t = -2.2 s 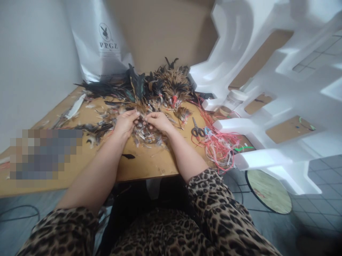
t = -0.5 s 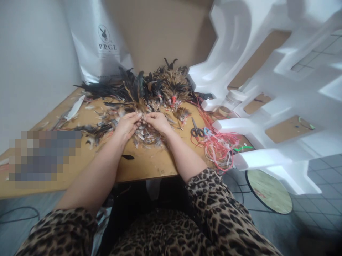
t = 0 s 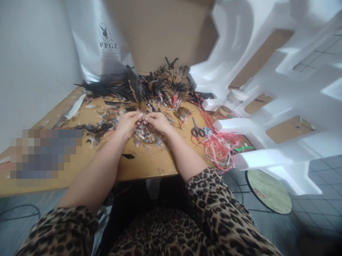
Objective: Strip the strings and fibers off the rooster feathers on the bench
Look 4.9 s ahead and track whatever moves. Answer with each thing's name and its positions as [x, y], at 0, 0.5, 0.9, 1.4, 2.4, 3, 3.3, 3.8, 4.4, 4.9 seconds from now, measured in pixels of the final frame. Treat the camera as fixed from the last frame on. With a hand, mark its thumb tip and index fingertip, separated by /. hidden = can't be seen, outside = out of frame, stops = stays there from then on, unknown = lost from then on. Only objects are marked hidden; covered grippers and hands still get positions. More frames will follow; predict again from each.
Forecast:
bunch of black and brown rooster feathers: [137, 97] [131, 97] [132, 98] [129, 99] [134, 99] [129, 100] [126, 100] [131, 99] stops
left hand: [144, 115]/[142, 116] [143, 113]/[140, 117] [144, 115]/[141, 117] [142, 114]/[139, 117] [144, 116]/[142, 117] [140, 114]/[136, 116] [138, 113]/[134, 115] [144, 116]/[142, 116] stops
right hand: [144, 117]/[144, 122] [143, 117]/[143, 120] [143, 118]/[144, 121] [144, 119]/[145, 119] [145, 118]/[146, 118] [146, 117]/[146, 117] [148, 116]/[149, 116] [146, 116]/[148, 115] [145, 117]/[147, 117] [145, 117]/[146, 117]

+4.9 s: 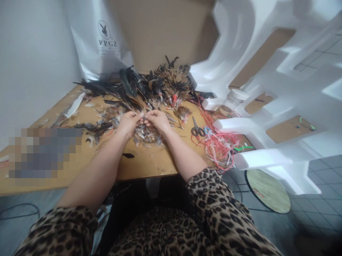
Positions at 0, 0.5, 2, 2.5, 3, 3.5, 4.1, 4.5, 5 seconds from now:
left hand: [145, 114]/[141, 116] [142, 113]/[138, 117] [145, 113]/[139, 117] [144, 112]/[139, 116] [146, 114]/[144, 117] [144, 112]/[144, 113] [145, 112]/[146, 113] [146, 112]/[147, 113] [146, 113]/[145, 120]

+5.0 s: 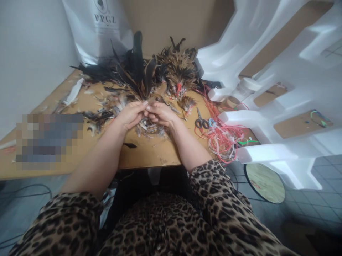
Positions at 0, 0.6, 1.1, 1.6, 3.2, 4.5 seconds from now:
bunch of black and brown rooster feathers: [141, 82] [130, 81] [126, 83] [130, 82] [119, 80] [101, 73]
left hand: [149, 102]/[147, 110] [150, 100]/[150, 106] [145, 100]/[143, 107] [147, 104]/[148, 107] [125, 99]/[130, 105] [119, 87]/[120, 93]
right hand: [144, 106]/[148, 112] [144, 104]/[148, 113] [143, 110]/[143, 113] [143, 111]/[148, 114] [126, 80]/[126, 84] [155, 94]/[156, 96]

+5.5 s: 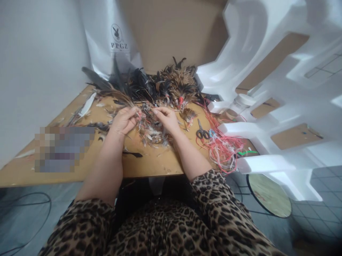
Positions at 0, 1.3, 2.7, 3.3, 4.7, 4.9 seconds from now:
bunch of black and brown rooster feathers: [120, 95] [128, 95] [152, 101] [158, 99] [160, 111] [161, 114]
left hand: [137, 109]/[136, 112] [143, 113]/[143, 114] [151, 118]/[150, 121] [154, 121]/[153, 125] [152, 122]/[154, 125] [153, 121]/[156, 123]
right hand: [154, 111]/[152, 111] [158, 109]/[160, 112] [151, 116]/[153, 118] [152, 114]/[156, 119] [153, 114]/[154, 117] [157, 114]/[157, 115]

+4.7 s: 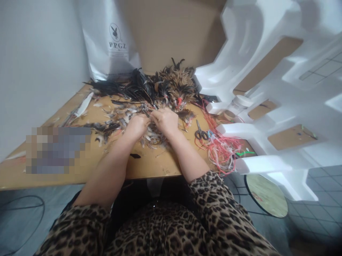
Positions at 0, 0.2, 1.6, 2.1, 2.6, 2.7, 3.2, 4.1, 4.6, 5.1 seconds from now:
bunch of black and brown rooster feathers: [158, 112] [160, 114] [168, 108] [165, 113] [171, 109] [163, 99] [157, 98] [153, 100] [152, 100] [154, 107]
left hand: [151, 123]/[153, 125] [152, 122]/[155, 123] [153, 122]/[154, 123] [147, 121]/[150, 122] [155, 123]/[156, 124] [153, 120]/[153, 121] [153, 119]/[153, 121] [147, 115]/[149, 116] [150, 119]/[152, 116] [154, 124]/[154, 121]
right hand: [151, 114]/[153, 117] [155, 114]/[155, 116] [154, 116]/[155, 118] [150, 120]/[150, 123] [159, 116]/[158, 121] [154, 115]/[155, 118] [152, 113]/[154, 117] [152, 116]/[156, 119] [152, 116]/[154, 119] [156, 123]/[157, 127]

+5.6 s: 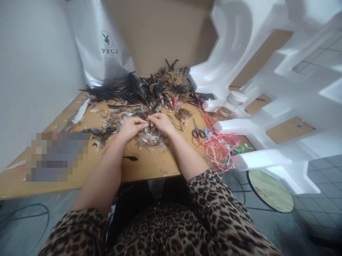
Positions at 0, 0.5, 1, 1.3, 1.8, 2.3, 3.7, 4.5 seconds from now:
right hand: [148, 117]/[148, 123] [149, 122]/[143, 117] [149, 124]/[144, 122] [149, 124]/[148, 125] [148, 125]/[148, 127] [149, 121]/[145, 120] [148, 124]/[142, 124] [147, 123]/[145, 124]

